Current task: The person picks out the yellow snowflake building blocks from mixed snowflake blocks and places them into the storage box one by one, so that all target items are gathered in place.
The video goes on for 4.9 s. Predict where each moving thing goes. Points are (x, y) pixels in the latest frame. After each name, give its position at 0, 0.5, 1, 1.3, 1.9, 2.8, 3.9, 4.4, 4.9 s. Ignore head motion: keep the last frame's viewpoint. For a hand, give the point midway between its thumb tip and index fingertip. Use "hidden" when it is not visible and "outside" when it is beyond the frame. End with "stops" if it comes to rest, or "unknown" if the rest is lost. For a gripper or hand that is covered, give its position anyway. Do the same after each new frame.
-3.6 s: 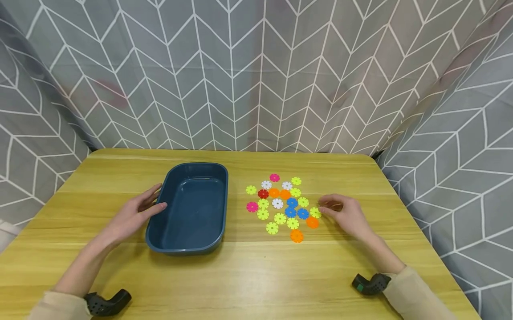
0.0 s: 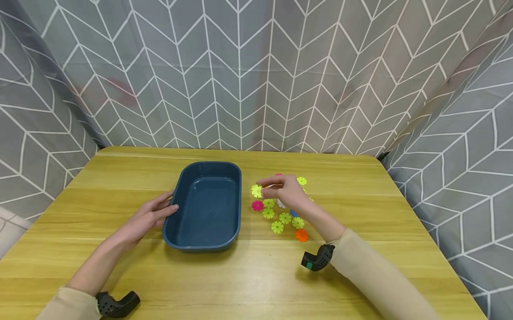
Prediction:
yellow snowflake block: (256, 190) (234, 188) (215, 185) (206, 179) (195, 179) (199, 184) stops
right hand: (258, 188) (235, 185) (215, 180) (205, 176) (194, 177) (198, 181) (200, 177) (201, 176) (197, 175)

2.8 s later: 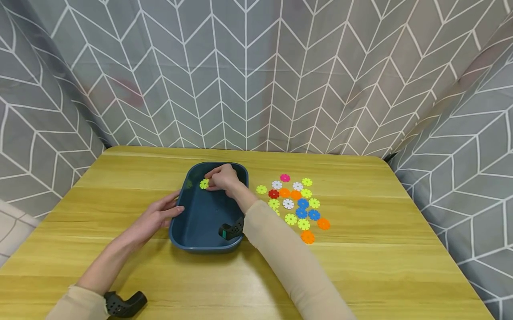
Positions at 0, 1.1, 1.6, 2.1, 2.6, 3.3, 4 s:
right hand: (203, 181) (206, 177) (206, 176) (202, 175) (214, 169) (246, 170) (282, 175)

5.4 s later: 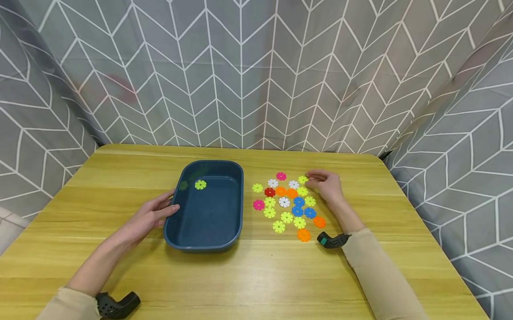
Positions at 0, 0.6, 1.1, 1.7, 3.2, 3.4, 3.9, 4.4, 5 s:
yellow snowflake block: (303, 180) (303, 180) (305, 181) (306, 180) (304, 177) (302, 178) (291, 177) (272, 178) (257, 179)
right hand: (306, 178) (305, 180) (305, 180) (306, 180) (305, 177) (304, 176) (292, 176) (274, 177) (258, 177)

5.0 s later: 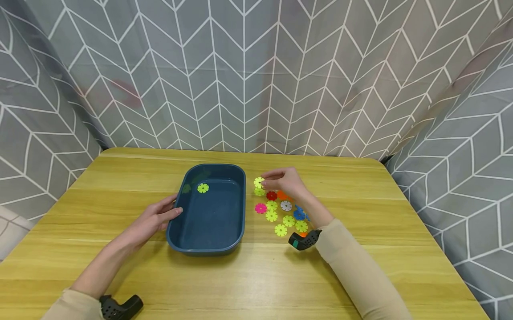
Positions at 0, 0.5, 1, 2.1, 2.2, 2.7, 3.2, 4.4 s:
yellow snowflake block: (259, 182) (255, 178) (248, 176) (214, 173) (211, 174) (198, 178) (200, 182) (198, 197)
right hand: (260, 180) (257, 176) (250, 173) (214, 170) (211, 171) (199, 176) (200, 180) (198, 192)

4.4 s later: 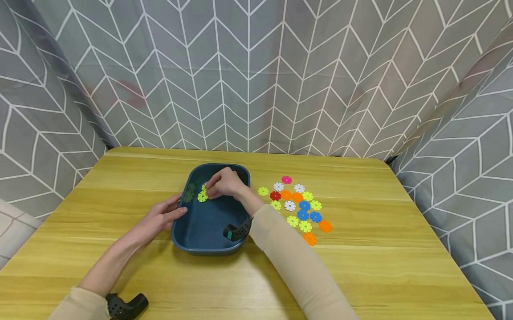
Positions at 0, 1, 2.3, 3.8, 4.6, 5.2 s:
right hand: (202, 192) (205, 191) (215, 177) (261, 187) (301, 188) (314, 191)

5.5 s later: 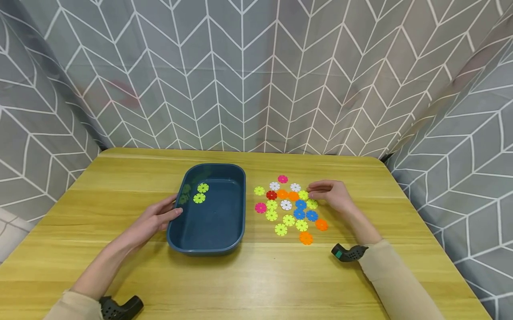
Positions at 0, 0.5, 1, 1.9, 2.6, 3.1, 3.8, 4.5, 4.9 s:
yellow snowflake block: (303, 195) (302, 194) (302, 195) (303, 195) (304, 192) (303, 192) (299, 194) (286, 189) (274, 187)
right hand: (309, 191) (304, 194) (304, 195) (305, 195) (306, 191) (305, 190) (301, 191) (289, 187) (276, 184)

